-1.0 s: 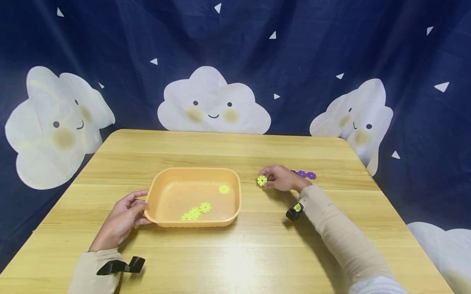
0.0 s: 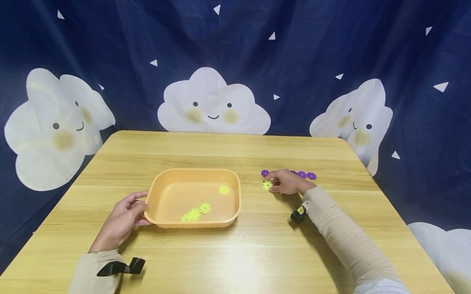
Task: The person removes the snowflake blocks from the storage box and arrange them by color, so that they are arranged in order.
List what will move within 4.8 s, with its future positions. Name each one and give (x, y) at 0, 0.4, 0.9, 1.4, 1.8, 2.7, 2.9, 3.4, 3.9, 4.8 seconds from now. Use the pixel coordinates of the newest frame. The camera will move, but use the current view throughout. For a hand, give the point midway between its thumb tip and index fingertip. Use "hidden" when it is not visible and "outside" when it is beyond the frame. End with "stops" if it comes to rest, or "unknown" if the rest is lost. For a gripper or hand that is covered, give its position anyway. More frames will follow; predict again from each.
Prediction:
yellow snowflake block: (224, 190) (224, 190) (224, 190) (224, 190) (224, 190) (224, 190) (224, 190) (205, 195) (201, 195) (200, 195)
right hand: (266, 187) (265, 186) (260, 181) (247, 177) (234, 175) (207, 185) (203, 189) (187, 194) (188, 191) (196, 195)

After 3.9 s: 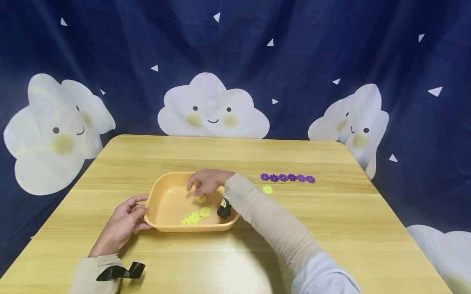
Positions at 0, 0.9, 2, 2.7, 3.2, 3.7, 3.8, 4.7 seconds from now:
yellow snowflake block: (201, 198) (200, 198) (199, 202) (201, 196) (202, 190) (209, 185) (211, 185) (227, 177)
right hand: (188, 194) (195, 199) (199, 203) (199, 196) (199, 192) (205, 188) (206, 187) (224, 179)

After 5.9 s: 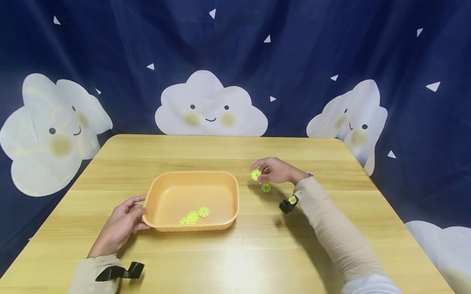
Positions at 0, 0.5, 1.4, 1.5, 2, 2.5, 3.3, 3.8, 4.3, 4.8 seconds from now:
yellow snowflake block: (256, 174) (264, 177) (274, 179) (274, 180) (276, 184) (276, 187) stops
right hand: (254, 176) (262, 179) (272, 181) (273, 182) (274, 186) (274, 188) (274, 189) (272, 187) (264, 183) (253, 178)

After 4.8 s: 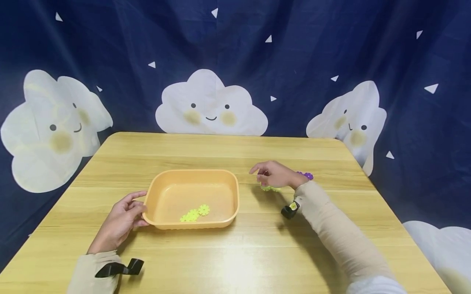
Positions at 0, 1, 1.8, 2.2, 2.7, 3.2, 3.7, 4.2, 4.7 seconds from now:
yellow snowflake block: (204, 210) (204, 210) (204, 210) (204, 210) (203, 211) (197, 200) stops
right hand: (253, 176) (228, 168) (203, 173) (194, 182) (187, 196) (186, 190) (193, 192) (195, 200) (196, 201)

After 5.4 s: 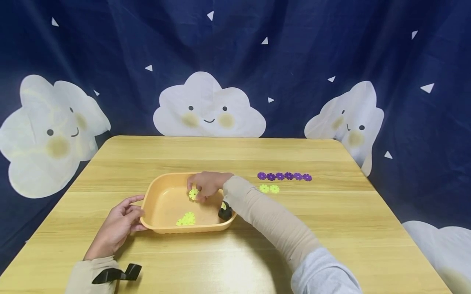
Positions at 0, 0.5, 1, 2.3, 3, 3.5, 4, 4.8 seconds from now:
yellow snowflake block: (194, 194) (198, 186) (208, 179) (242, 170) (258, 174) (267, 176) (276, 177) (284, 183)
right hand: (191, 197) (194, 188) (204, 182) (238, 173) (255, 176) (264, 178) (273, 180) (282, 186)

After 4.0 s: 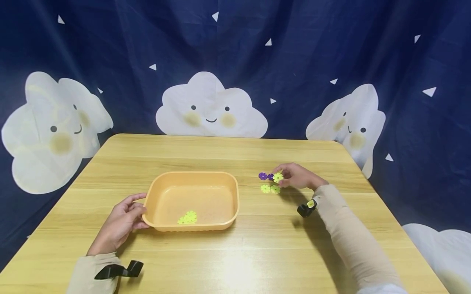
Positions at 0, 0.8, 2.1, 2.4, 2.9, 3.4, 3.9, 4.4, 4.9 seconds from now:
yellow snowflake block: (277, 177) (285, 183) (285, 188) stops
right hand: (275, 180) (283, 187) (282, 190) (282, 190) (279, 188) (270, 183) (257, 175) (240, 168) (221, 169)

